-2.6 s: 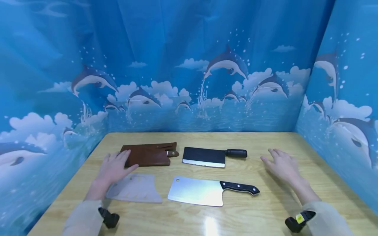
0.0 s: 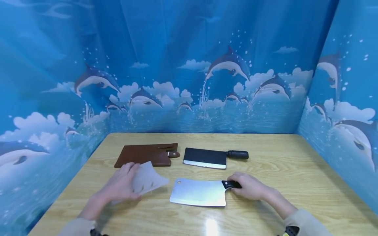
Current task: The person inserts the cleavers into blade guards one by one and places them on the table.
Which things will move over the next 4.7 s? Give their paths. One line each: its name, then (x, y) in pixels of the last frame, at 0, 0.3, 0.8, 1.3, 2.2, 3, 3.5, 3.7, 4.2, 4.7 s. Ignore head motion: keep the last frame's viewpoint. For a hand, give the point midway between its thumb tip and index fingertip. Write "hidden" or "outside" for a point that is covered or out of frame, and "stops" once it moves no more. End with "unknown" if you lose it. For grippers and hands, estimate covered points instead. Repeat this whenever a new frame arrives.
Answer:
silver cleaver with riveted black handle: (209, 192) (214, 189) (222, 174) (218, 166) (216, 163) (216, 177) (220, 180) (220, 182) (221, 185) (221, 187)
translucent plastic blade guard: (138, 182) (142, 180) (153, 177) (158, 177) (163, 175) (159, 179) (159, 182) (159, 183) (162, 186) (163, 187)
left hand: (139, 180) (144, 178) (158, 174) (164, 175) (167, 174) (164, 178) (165, 181) (165, 183) (168, 185) (167, 187)
right hand: (229, 186) (235, 183) (243, 172) (239, 165) (234, 162) (232, 171) (235, 174) stops

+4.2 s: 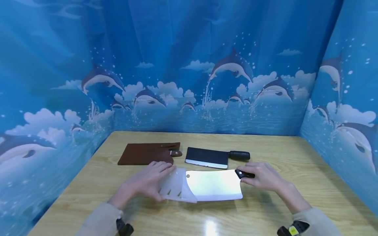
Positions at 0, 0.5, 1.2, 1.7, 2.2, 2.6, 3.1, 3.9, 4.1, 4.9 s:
silver cleaver with riveted black handle: (223, 184) (223, 185) (223, 190) (222, 192) (216, 193) (212, 191) (210, 192) (198, 188) (193, 186) (190, 183)
translucent plastic blade guard: (165, 184) (166, 185) (165, 189) (165, 188) (168, 190) (170, 189) (168, 189) (173, 188) (175, 186) (179, 184)
left hand: (170, 183) (170, 184) (170, 188) (173, 189) (176, 191) (176, 190) (175, 189) (181, 188) (184, 187) (186, 185)
right hand: (238, 175) (238, 176) (238, 181) (238, 183) (233, 186) (230, 185) (227, 186) (216, 184) (211, 182) (207, 178)

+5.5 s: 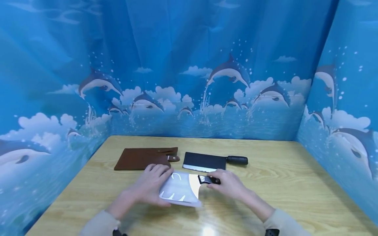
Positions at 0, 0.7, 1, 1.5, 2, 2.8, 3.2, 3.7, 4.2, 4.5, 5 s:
silver cleaver with riveted black handle: (182, 187) (179, 195) stops
translucent plastic blade guard: (171, 188) (168, 196) stops
brown leather blade sheath: (146, 158) (146, 158) (146, 158) (146, 158) (146, 158) (146, 159) (144, 163) (141, 165) (133, 167) (131, 169) (139, 171)
left hand: (172, 187) (171, 196) (171, 197) (165, 185) (149, 156) (154, 160) (154, 163) (151, 165) (143, 165) (142, 166) (149, 170)
right hand: (206, 181) (208, 190) (209, 192) (214, 185) (236, 163) (235, 157) (233, 160) (231, 160) (229, 160) (229, 160) (231, 166)

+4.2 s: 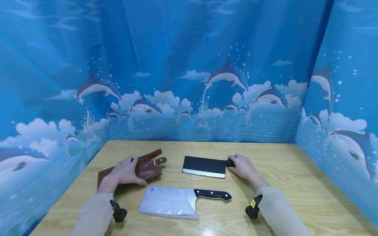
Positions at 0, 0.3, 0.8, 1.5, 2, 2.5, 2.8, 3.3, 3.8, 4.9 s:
black-bladed cleaver: (211, 167) (211, 168) (213, 170) (222, 170) (222, 172) (218, 177) (213, 180) (206, 181) (202, 180) (196, 181)
brown leather blade sheath: (132, 172) (130, 174) (138, 175) (148, 177) (154, 176) (159, 176) (161, 177) (164, 178) (161, 178) (168, 179)
left hand: (142, 169) (141, 170) (148, 174) (157, 176) unknown
right hand: (228, 163) (228, 163) (230, 170) (242, 169) (243, 170) (239, 173) (234, 173) (225, 173) (224, 173) (218, 172)

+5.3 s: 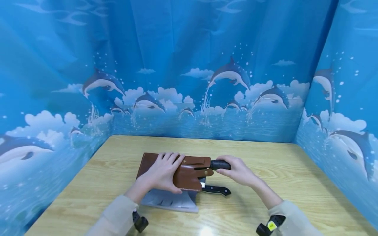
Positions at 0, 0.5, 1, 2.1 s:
left hand: (183, 173) (185, 175) (186, 174) (188, 167)

